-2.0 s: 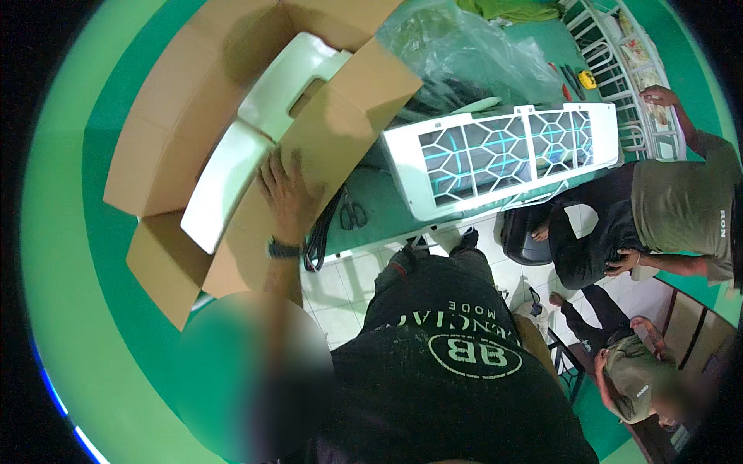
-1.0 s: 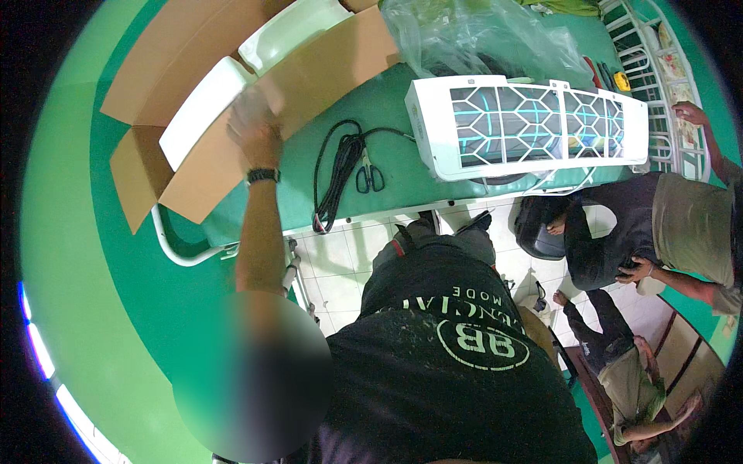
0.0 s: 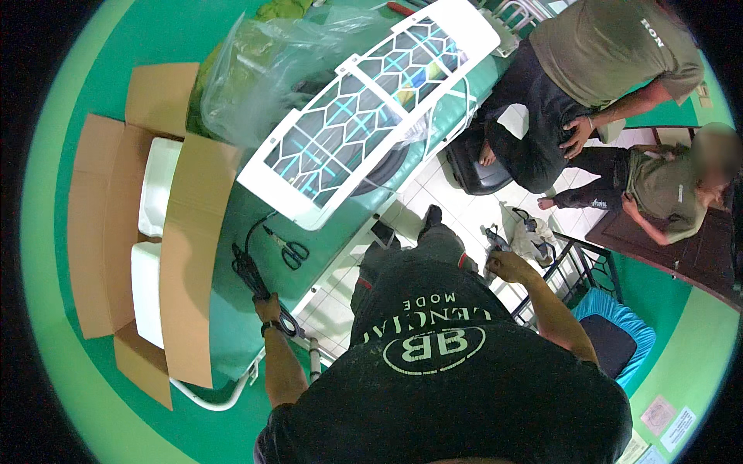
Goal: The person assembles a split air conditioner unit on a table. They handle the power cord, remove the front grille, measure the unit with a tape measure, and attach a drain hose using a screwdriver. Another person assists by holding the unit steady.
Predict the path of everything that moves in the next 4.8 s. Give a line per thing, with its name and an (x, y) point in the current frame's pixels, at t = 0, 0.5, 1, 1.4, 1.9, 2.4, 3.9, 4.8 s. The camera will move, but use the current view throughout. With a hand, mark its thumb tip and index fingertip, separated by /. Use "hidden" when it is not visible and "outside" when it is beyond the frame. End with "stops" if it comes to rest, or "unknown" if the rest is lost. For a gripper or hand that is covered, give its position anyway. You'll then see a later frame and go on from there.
coiled black power cable: (253, 278) (266, 262) (236, 221) stops
white air conditioner indoor unit: (369, 113) (369, 113) (369, 113) (369, 113) (389, 108) (397, 103) (376, 119) (387, 133)
left hand: (276, 290)/(261, 290) (283, 270)/(260, 278) (322, 267)/(309, 266) (238, 219)/(232, 215) (279, 143)/(269, 133) (327, 114)/(317, 107) (347, 130)/(338, 122) (284, 146)/(278, 155)
right hand: (487, 268)/(490, 266) (509, 226)/(512, 223) (489, 198)/(492, 195) (484, 142)/(483, 144) (492, 27)/(490, 31) (437, 11)/(435, 11) (381, 59)/(379, 58) (381, 61)/(378, 59)

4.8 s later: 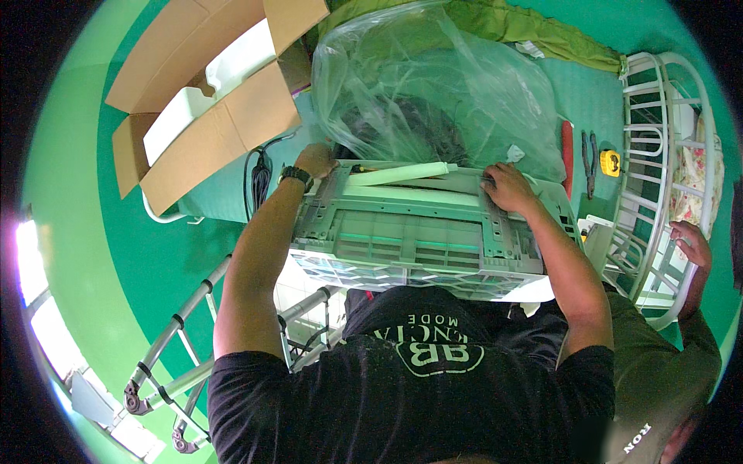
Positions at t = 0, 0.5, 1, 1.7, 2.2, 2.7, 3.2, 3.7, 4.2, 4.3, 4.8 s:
white air conditioner indoor unit: (424, 230) (422, 229) (424, 229) (426, 231) (434, 230) (431, 228) (446, 229) stops
yellow tape measure: (611, 164) (611, 164) (611, 164) (611, 164) (611, 164) (603, 153) (589, 178) (547, 228) (589, 229) (588, 227) (587, 219)
left hand: (336, 164)/(326, 165) (340, 165)/(325, 163) (333, 167)/(326, 165) (336, 165)/(324, 166) (324, 163)/(311, 163) (311, 197)/(307, 193) (494, 176)/(494, 166) (518, 212)/(511, 212) (505, 191)/(502, 187) stops
right hand: (484, 185)/(487, 174) (482, 182)/(487, 173) (499, 181)/(495, 176) (489, 190)/(483, 180) (485, 187)/(479, 176) (590, 153)/(616, 148) (595, 188)/(585, 160) (540, 236)/(542, 211) (581, 228)/(580, 218) (579, 224)/(579, 215) (573, 212)/(573, 207)

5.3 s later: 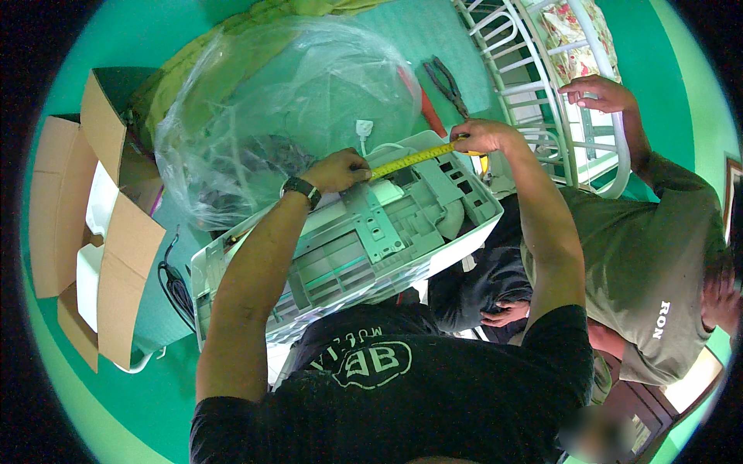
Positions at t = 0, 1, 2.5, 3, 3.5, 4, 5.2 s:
white air conditioner indoor unit: (346, 240) (346, 240) (313, 255) (313, 258) (323, 251) (293, 242) (266, 230)
yellow tape measure: (474, 146) (461, 101) (432, 108) (432, 108) (432, 108) hidden hidden
grey metal mounting plate: (327, 237) (327, 237) (327, 237) (327, 237) (308, 248) (283, 254) (275, 219)
left hand: (371, 175)/(366, 175) (284, 204)/(286, 192) (225, 225)/(217, 229) (195, 252)/(190, 250) (188, 280)/(207, 271) (136, 302)/(152, 282) (183, 232)/(181, 216)
right hand: (455, 149)/(454, 142) (447, 88)/(451, 82) (399, 179)/(400, 155) (414, 161)/(431, 145) (456, 167)/(475, 167) (483, 146)/(496, 143) (224, 233)/(223, 217)

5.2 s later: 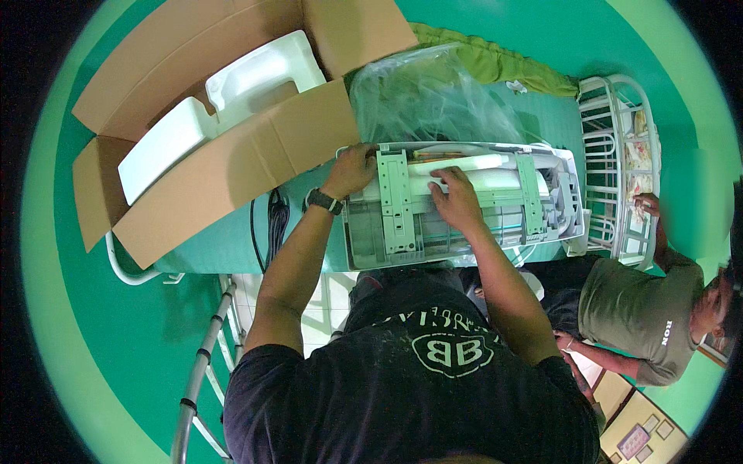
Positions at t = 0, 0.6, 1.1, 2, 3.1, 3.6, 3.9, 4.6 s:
grey metal mounting plate: (464, 200) (465, 200) (472, 201) (474, 199) (483, 196) (486, 195) (486, 196) (496, 213)
left hand: (372, 163)/(375, 149) (386, 159)/(379, 145) (407, 169)/(380, 147) (394, 163)/(378, 140) (510, 156)/(507, 148) (505, 149)/(500, 146) (504, 147)/(500, 144) (417, 193)/(402, 156)
right hand: (433, 185)/(436, 173) (486, 152)/(489, 143) (509, 167)/(518, 148) (506, 170)/(514, 148) (514, 171)/(523, 160) (511, 172)/(521, 161) (512, 171)/(521, 162) (551, 171)/(545, 156)

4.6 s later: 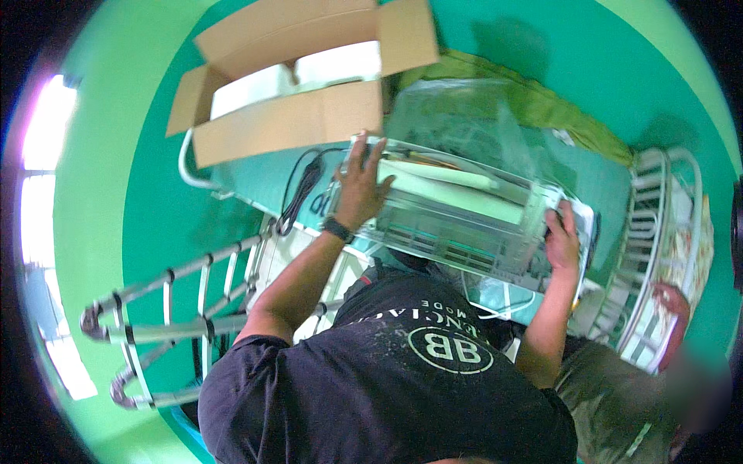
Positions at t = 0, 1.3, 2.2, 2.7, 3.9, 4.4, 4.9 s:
grey metal mounting plate: (453, 215) (296, 190) (300, 197) (298, 185) (287, 159) stops
black-handled scissors: (322, 203) hidden hidden hidden (330, 196) (320, 237) (491, 273)
left hand: (395, 178)/(381, 138) (250, 178)/(247, 176) (275, 181)/(266, 167) (303, 194)/(306, 176) (329, 213)/(338, 195) (325, 253)/(333, 216) (440, 226)/(449, 210)
right hand: (552, 212)/(556, 199) (313, 176)/(339, 160) (318, 214)/(327, 199) (409, 226)/(415, 214) (377, 266)/(386, 260) (367, 257)/(377, 243) (476, 285)/(486, 270)

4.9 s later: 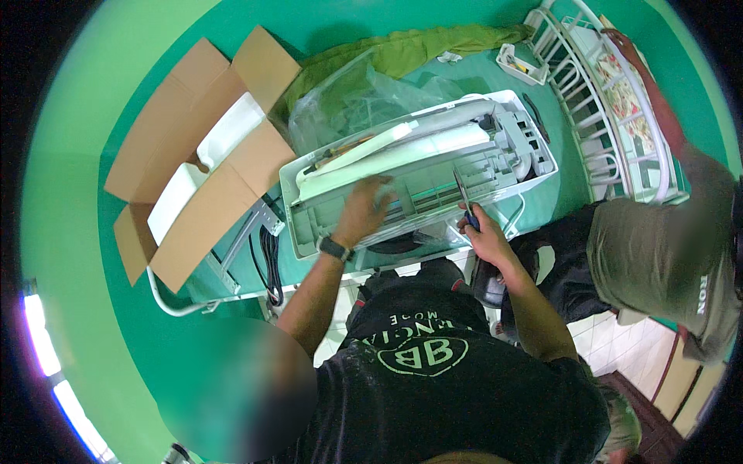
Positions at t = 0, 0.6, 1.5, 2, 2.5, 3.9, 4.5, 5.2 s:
black-handled scissors: (467, 206) (464, 212) (458, 190) (475, 183) (462, 174) (417, 196) (420, 198) (387, 115)
white ribbed drain hose: (366, 147) (381, 142) (390, 164) (396, 181) (359, 169) (365, 176) (286, 153) (242, 261)
left hand: (392, 199)/(390, 180) (373, 136)/(371, 127) (385, 154)/(381, 135) (393, 164)/(389, 147) (297, 191)/(299, 171) (320, 178)/(326, 152) (305, 190)/(302, 174) (283, 204)/(283, 199)
right hand: (462, 226)/(461, 207) (474, 229)/(463, 200) (466, 204)/(459, 183) (487, 196)/(478, 176) (478, 180)/(464, 162) (430, 202)/(415, 183) (436, 208)/(425, 186) (399, 112)/(389, 109)

